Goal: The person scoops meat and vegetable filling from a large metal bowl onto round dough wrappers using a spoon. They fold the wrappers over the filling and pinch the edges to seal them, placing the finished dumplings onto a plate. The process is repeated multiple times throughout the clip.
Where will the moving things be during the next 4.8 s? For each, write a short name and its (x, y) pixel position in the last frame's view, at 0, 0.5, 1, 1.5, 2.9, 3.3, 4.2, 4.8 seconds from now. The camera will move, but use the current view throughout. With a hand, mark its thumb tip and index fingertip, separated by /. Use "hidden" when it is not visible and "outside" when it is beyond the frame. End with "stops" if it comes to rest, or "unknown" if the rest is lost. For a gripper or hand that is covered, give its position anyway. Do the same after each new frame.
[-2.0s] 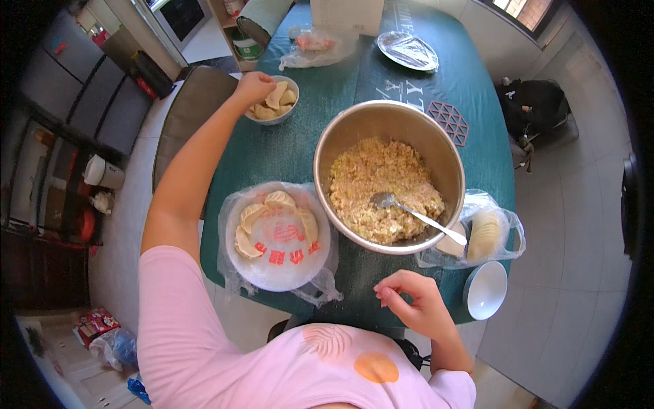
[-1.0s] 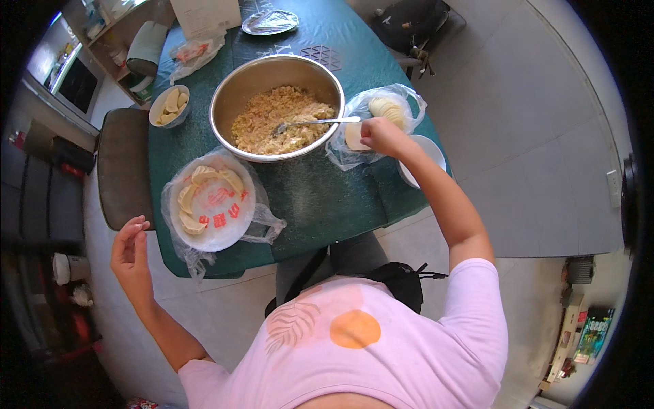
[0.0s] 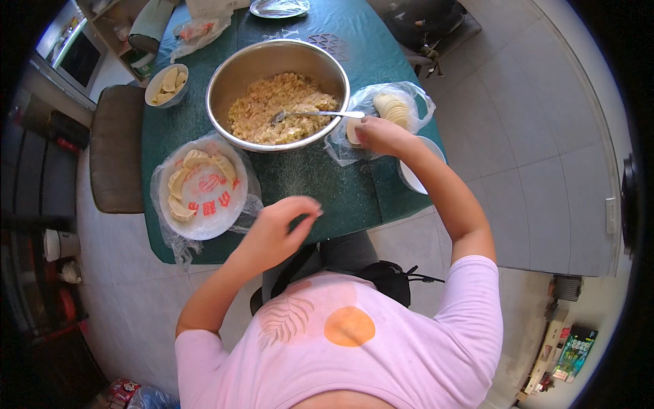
round dough wrapper: (354, 131) (376, 115) (387, 153) (361, 184) (322, 189) (307, 212) (267, 182) (260, 193)
metal spoon: (317, 113) (317, 113) (317, 113) (317, 113) (317, 113) (317, 113) (308, 111) (292, 83)
left hand: (309, 221)/(314, 213) (355, 170)/(357, 157) (371, 149)/(364, 142) (349, 175)/(350, 169) (306, 194)/(311, 190) (269, 175)/(309, 185) (268, 190)/(274, 178) (261, 202)/(260, 190)
right hand: (364, 142)/(363, 138) (375, 109)/(376, 109) (384, 140)/(379, 135) (363, 173)/(358, 170) (335, 178)/(333, 179) (327, 201)/(320, 196) (354, 123)/(356, 106) (319, 96)/(312, 89)

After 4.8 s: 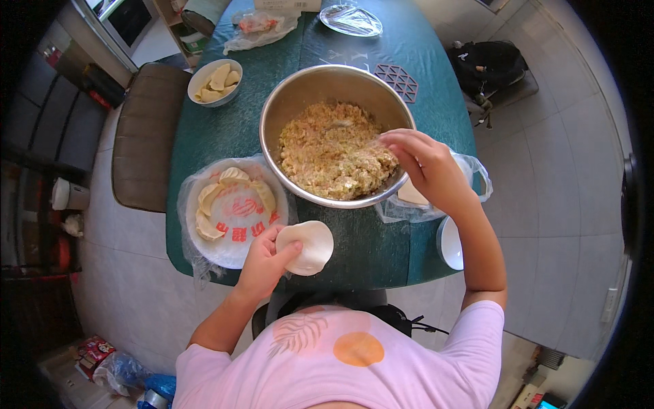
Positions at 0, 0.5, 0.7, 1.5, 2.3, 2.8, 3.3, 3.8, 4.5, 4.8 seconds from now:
round dough wrapper: (306, 247) (313, 243) (313, 247) (303, 236) (327, 174) (318, 178) (272, 200) (272, 210) (319, 176) (313, 177)
metal spoon: (366, 134) (340, 173) (375, 143) (343, 163) (365, 180) (360, 189) (343, 162) (344, 160) (362, 175) (363, 183)
left hand: (298, 244)/(299, 229) (302, 236)/(312, 224) (296, 237)/(315, 226) (288, 232)/(304, 214) (295, 155)/(323, 143) (285, 164)/(311, 150) (237, 191)/(255, 168) (262, 241)/(267, 190) (308, 205)/(313, 155) (302, 206)/(310, 157)
right hand: (390, 156)/(384, 145) (362, 203)/(361, 185) (383, 161)/(384, 155) (381, 140)/(365, 151) (425, 229)/(418, 209) (416, 251)/(409, 230) (363, 172)/(363, 169) (388, 136)/(372, 146) (427, 219)/(415, 201) (417, 253)/(411, 230)

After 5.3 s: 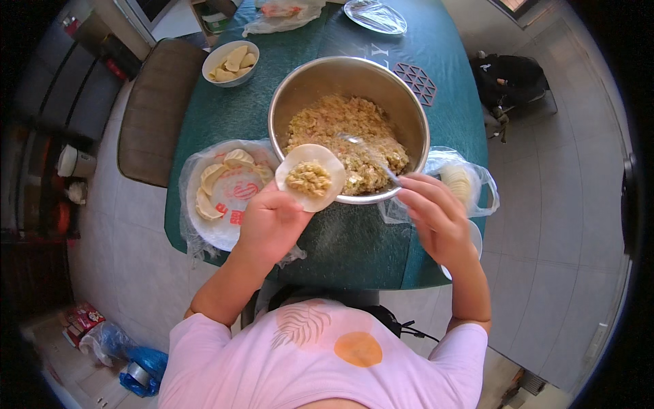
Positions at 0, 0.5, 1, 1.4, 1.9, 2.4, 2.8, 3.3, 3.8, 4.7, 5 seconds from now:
round dough wrapper: (310, 178) (276, 199) (263, 221) (259, 231) (352, 266) (387, 280) (408, 275) (417, 269) (413, 263) (421, 261) (426, 276)
metal spoon: (375, 161) (368, 192) (365, 215) stops
left hand: (294, 203)/(307, 158) (258, 227)/(267, 176) (248, 245)/(252, 189) (242, 256)/(247, 198) (329, 271)/(358, 253) (367, 264)/(392, 264) (396, 258)/(418, 257) (405, 255)/(424, 247) (403, 241)/(422, 238) (415, 236)/(433, 233) (423, 271)/(433, 257)
right hand: (403, 213)/(400, 195) (386, 227)/(384, 213) (392, 168)/(380, 170) (376, 203)/(366, 207) (371, 272)/(373, 270) (455, 249)/(448, 233) (458, 257)/(449, 245) (449, 267)/(435, 259) (463, 250)/(452, 238) (454, 281)/(457, 274) (445, 286)/(450, 279)

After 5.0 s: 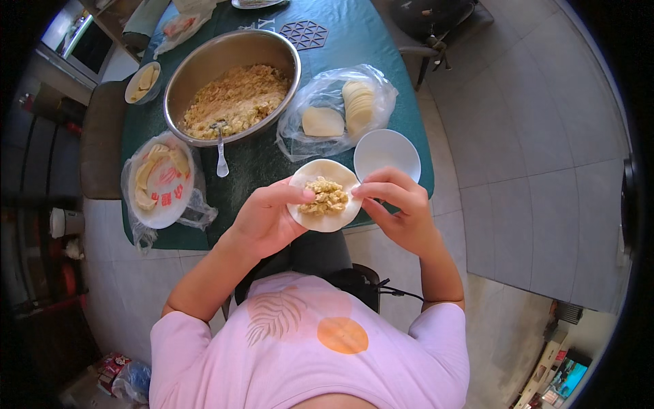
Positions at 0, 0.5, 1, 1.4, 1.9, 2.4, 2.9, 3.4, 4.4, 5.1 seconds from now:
round dough wrapper: (324, 195) (316, 209) (315, 213) (314, 215) (313, 218) (310, 221) (308, 230) (301, 225) (297, 229) (296, 231)
left hand: (307, 187)/(331, 174) (325, 223)/(330, 191) (328, 215)/(327, 197) (328, 212)/(325, 198) (328, 215)/(328, 208) (319, 216)/(321, 208) (325, 229)/(325, 221) (315, 218)/(316, 211) (309, 231)/(312, 220) (306, 232)/(309, 221)
right hand: (363, 205)/(357, 191) (355, 212)/(353, 203) (349, 215)/(349, 208) (345, 216)/(348, 205) (344, 218)/(344, 209) (341, 222)/(343, 208) (338, 227)/(336, 214) (330, 231)/(330, 218) (326, 230)/(325, 218) (324, 233)/(321, 224)

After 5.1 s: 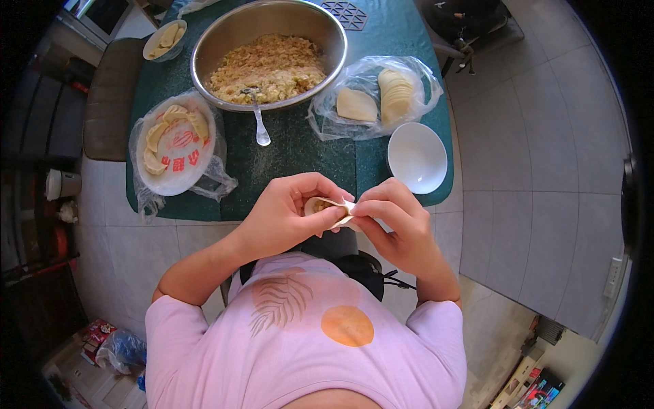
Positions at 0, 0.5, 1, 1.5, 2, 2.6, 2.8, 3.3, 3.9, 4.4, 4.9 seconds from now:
round dough wrapper: (331, 213) (337, 209) (342, 210) (341, 209) (346, 209) (339, 192) (332, 188) (321, 190) (293, 191) (262, 190) (230, 194)
left hand: (340, 215)/(343, 204) (340, 204)/(341, 193) (341, 210)/(347, 202) (339, 201)/(335, 195) (341, 202)/(350, 193) (336, 200)/(322, 169) (329, 198)/(315, 168) (316, 199)/(311, 168) (289, 201)/(271, 166) (263, 200)/(246, 169) (235, 194)/(230, 166)
right hand: (358, 219)/(361, 209) (360, 209)/(365, 197) (356, 217)/(360, 200) (354, 213)/(359, 198) (355, 210)/(356, 195) (352, 184)/(353, 170) (343, 191)/(348, 169) (329, 191)/(328, 174) (296, 193)/(296, 172) (266, 201)/(260, 181) (232, 195)/(225, 170)

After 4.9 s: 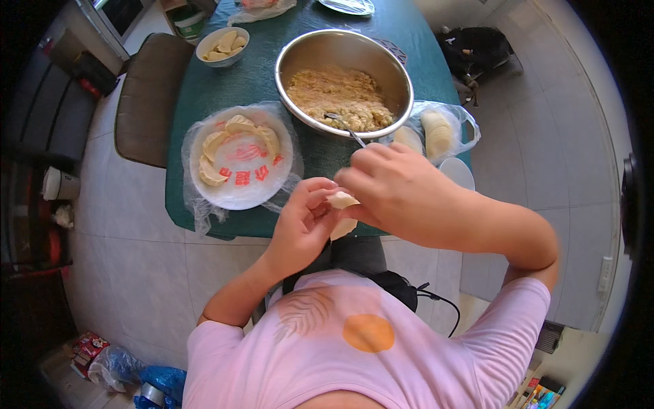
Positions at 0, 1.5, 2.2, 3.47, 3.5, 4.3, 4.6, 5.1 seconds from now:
round dough wrapper: (342, 211) (304, 193) (362, 208) (408, 218) (409, 219) (404, 225) (396, 221) (398, 219)
left hand: (335, 211)/(335, 185) (304, 204)/(305, 170) (352, 216)/(368, 187) (402, 229)/(414, 192) (401, 230)/(413, 191) (391, 240)/(407, 191) (391, 241)/(407, 191) (387, 238)/(402, 196)
right hand: (354, 211)/(353, 188) (314, 203)/(298, 188) (460, 186)/(448, 179) (425, 231)/(424, 205) (421, 231)/(419, 204) (408, 239)/(407, 218) (409, 233)/(409, 216) (410, 234)/(412, 213)

